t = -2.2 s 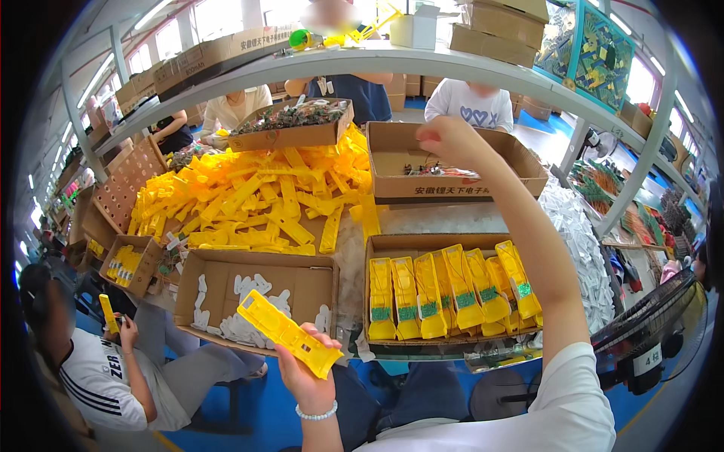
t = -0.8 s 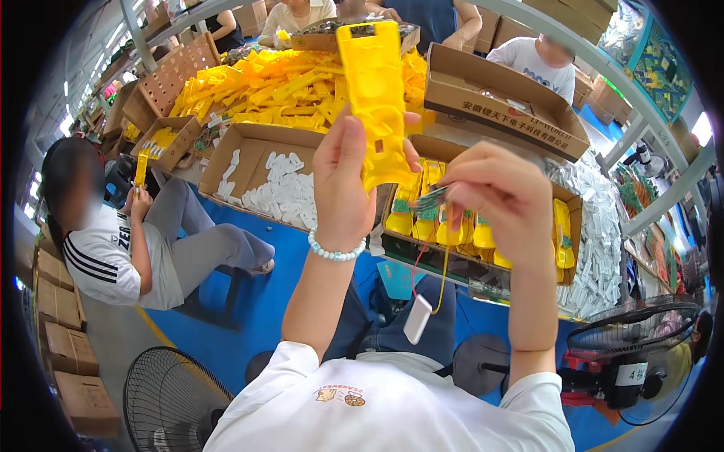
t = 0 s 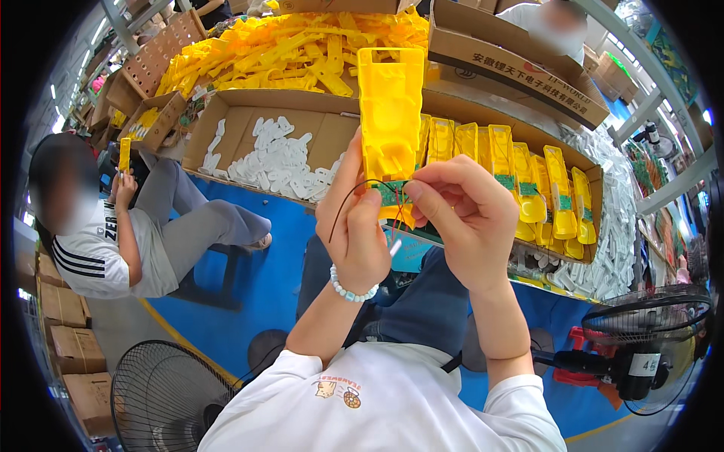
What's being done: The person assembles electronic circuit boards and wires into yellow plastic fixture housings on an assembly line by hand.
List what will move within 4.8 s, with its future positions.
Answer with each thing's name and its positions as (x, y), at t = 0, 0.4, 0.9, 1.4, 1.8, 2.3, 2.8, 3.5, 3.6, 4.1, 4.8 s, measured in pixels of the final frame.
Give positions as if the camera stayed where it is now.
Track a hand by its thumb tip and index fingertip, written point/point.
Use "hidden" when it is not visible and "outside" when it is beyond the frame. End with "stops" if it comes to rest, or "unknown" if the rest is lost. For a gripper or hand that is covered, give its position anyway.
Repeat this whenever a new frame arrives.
yellow plastic housing: (390, 130) (389, 146) (388, 168) (403, 174) (393, 189) (357, 163) (387, 208) (381, 231) (389, 238) (385, 226) (237, 227)
green circuit board with wires: (393, 193) (390, 205) (389, 224) (400, 233) (392, 237) (375, 199) (386, 247) (372, 276) (374, 285) (374, 263) (256, 241)
left hand: (366, 195)/(358, 137) (365, 205)/(359, 149) (360, 221)/(366, 167) (367, 233)/(380, 180) (364, 230)/(391, 190) (356, 197)/(355, 143) (384, 236)/(377, 188) (354, 241)/(389, 217) (354, 249)/(396, 227) (359, 239)/(364, 222) (226, 239)/(231, 214)
right hand: (412, 192)/(415, 182) (409, 201)/(412, 192) (407, 220)/(409, 188) (416, 232)/(413, 205) (412, 231)/(408, 205) (391, 252)/(396, 238) (431, 189)/(421, 152) (410, 194)/(404, 164) (406, 191)/(399, 171) (398, 227)/(384, 206) (306, 184)/(311, 175)

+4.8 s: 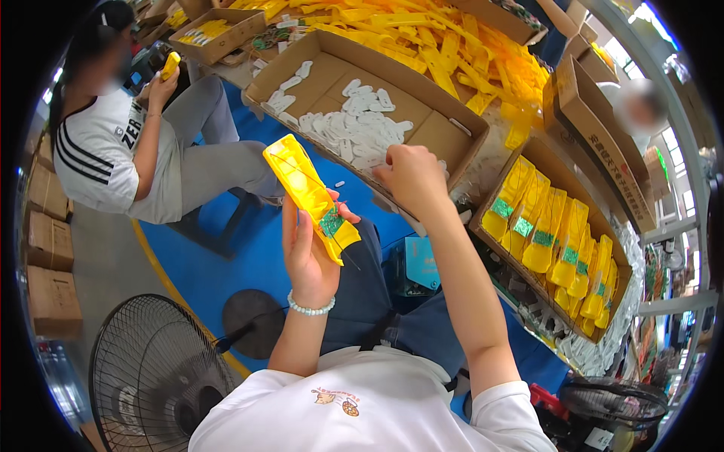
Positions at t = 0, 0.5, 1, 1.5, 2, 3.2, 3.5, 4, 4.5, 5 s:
yellow plastic housing: (310, 198) (337, 173) (443, 197) (483, 220) (474, 223) (475, 219) (463, 219) (464, 227) (462, 231) (464, 234)
green circuit board with wires: (330, 223) (352, 197) (445, 233) hidden hidden hidden (462, 242) (458, 252) (455, 255) (458, 259)
white oval port cover: hidden (432, 162) (460, 252) (485, 263) (483, 258) (481, 251) (450, 233) hidden hidden hidden
left hand: (295, 208)/(305, 178) (337, 177)/(328, 147) (445, 203)/(436, 161) (485, 236)/(474, 195) (470, 226)/(468, 193) (480, 232)/(473, 193) (448, 204)/(470, 195) (457, 218)/(478, 219) (456, 221)/(473, 216) (465, 226)/(479, 220)
right hand: (387, 173)/(395, 166) (431, 169)/(423, 155) (481, 251)/(475, 236) (495, 261)/(498, 242) (493, 252)/(492, 239) (491, 251)/(487, 247) (490, 263)/(499, 244) (467, 272)/(473, 251) (459, 272)/(472, 256) (464, 278)/(479, 258)

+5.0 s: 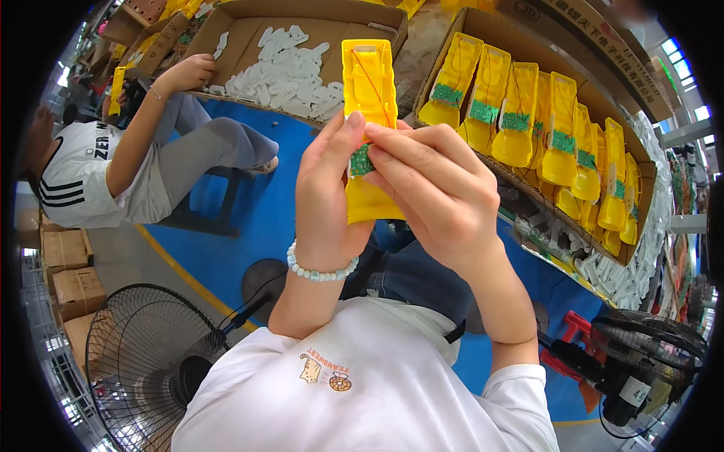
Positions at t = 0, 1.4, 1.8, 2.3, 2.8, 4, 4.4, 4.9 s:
yellow plastic housing: (370, 129) (387, 104) (499, 72) (454, 58) (483, 14) stops
green circuit board with wires: (365, 160) (398, 166) (490, 108) (457, 91) (447, 92) stops
white oval port cover: hidden (377, 171) (475, 95) (441, 79) hidden hidden hidden hidden
yellow plastic housing: hidden hidden hidden hidden hidden (359, 112) (382, 143) (335, 123)
left hand: (349, 115)/(384, 106) (334, 149)/(391, 95) (404, 156)/(420, 123) (384, 165)/(395, 140) (387, 187)/(393, 175) (297, 124)/(362, 104) (392, 169)/(405, 125) (343, 132)/(346, 90)
right hand: (386, 184)/(387, 152) (401, 188)/(428, 148) (478, 123)/(520, 106) (454, 117)/(479, 86) (459, 84)/(483, 36) (380, 89)/(355, 68) outside (586, 29)/(577, 20)

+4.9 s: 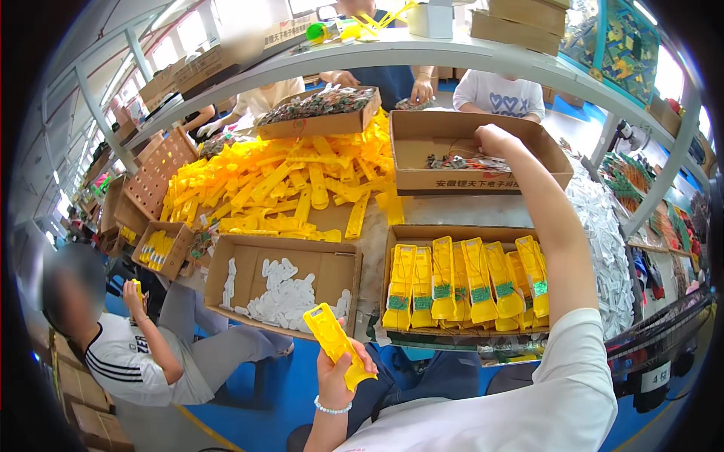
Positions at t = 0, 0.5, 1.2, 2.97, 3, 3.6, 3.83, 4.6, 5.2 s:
yellow plastic housing: (338, 345) (324, 344) (332, 332) (378, 317) (378, 317) (385, 319) (392, 319) (398, 325) (366, 310)
green circuit board with wires: hidden hidden (450, 76) (390, 351) (390, 352) (393, 356) (399, 359) (402, 364) (380, 331)
left hand: (345, 352)/(338, 319) (336, 351)/(327, 317) (346, 340)/(338, 303) (374, 353)/(363, 321) (375, 355)/(364, 323) (371, 356)/(367, 326) (375, 361)/(373, 333) (378, 366)/(380, 339) (344, 329)/(341, 291)
right hand: (486, 149)/(478, 144) (431, 157)/(431, 149) (447, 76)/(445, 67) (407, 345)/(409, 334) (406, 346)/(409, 334) (408, 347)/(408, 322) (412, 356)/(406, 323) (418, 357)/(414, 333) (397, 378)/(390, 372)

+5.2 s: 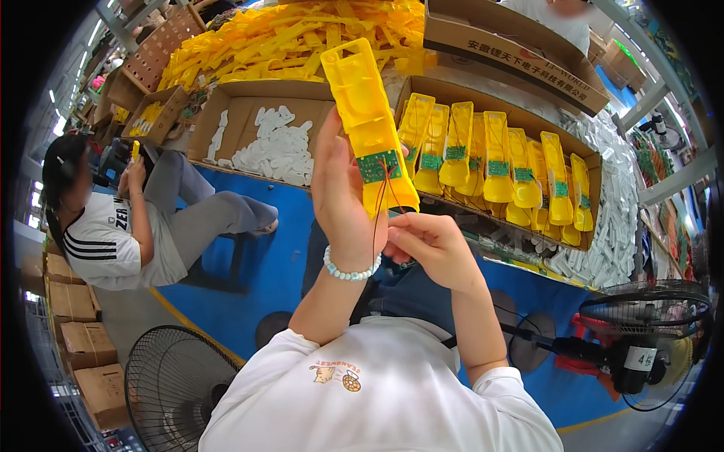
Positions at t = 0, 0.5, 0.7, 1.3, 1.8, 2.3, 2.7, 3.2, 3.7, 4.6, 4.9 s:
yellow plastic housing: (369, 127) (340, 139) (364, 162) (385, 197) (393, 218) (397, 230) (379, 231) (248, 234) (242, 215) (361, 197) (379, 202)
green circuit board with wires: (379, 166) (365, 161) (379, 197) (383, 237) (386, 259) (388, 271) (370, 265) (261, 253) (257, 230) (374, 222) (391, 227)
white oval port cover: hidden hidden hidden hidden hidden hidden hidden hidden (277, 172) (392, 224) (406, 235)
left hand: (337, 142)/(341, 103) (337, 135)/(343, 113) (369, 167)/(370, 136) (372, 201)/(384, 168) (374, 217)/(400, 191) (369, 228)/(394, 222) (361, 240)/(363, 222) (231, 243)/(251, 226) (224, 219)/(243, 200) (354, 188)/(359, 170) (372, 191)/(379, 175)
right hand: (388, 240)/(380, 233) (467, 186)/(471, 170) (461, 154)/(464, 139) (430, 183)/(429, 151) (436, 170)/(424, 133) (390, 201)/(389, 192) (376, 220)/(374, 197) (287, 161)/(281, 151) (289, 169)/(281, 159) (389, 237)/(392, 207) (410, 237)/(411, 216)

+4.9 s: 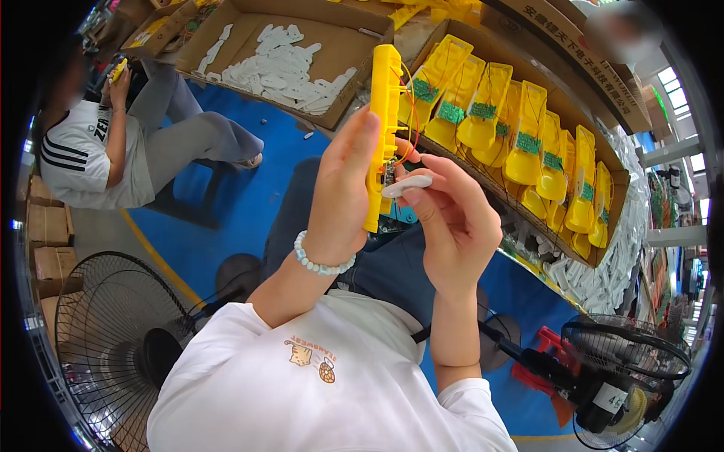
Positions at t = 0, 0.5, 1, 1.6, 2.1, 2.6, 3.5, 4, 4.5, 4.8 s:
yellow plastic housing: (382, 136) (396, 147) (395, 143) (379, 146) (378, 146) (340, 123) (310, 110) (340, 119) (380, 141) (389, 145)
green circuit board with wires: (389, 172) (399, 180) hidden hidden hidden (346, 149) (356, 166) (357, 168) (377, 193) (379, 197)
white oval port cover: (407, 185) (414, 194) (395, 181) (386, 179) (384, 181) (320, 142) (328, 170) (330, 161) (352, 177) (357, 179)
left hand: (378, 116)/(390, 105) (384, 128)/(402, 111) (388, 142)/(393, 111) (363, 142)/(373, 118) (369, 151)/(367, 116) (299, 111)/(356, 92) (271, 152)/(345, 103) (294, 132)/(367, 103) (337, 136)/(403, 134) (345, 140)/(406, 139)
right hand: (411, 190)/(420, 162) (425, 194)/(429, 173) (406, 178)/(410, 153) (391, 173)/(393, 160) (387, 170)/(391, 165) (385, 189)/(407, 160) (350, 192)/(380, 147) (358, 198)/(384, 153) (399, 195)/(394, 168) (404, 201)/(400, 177)

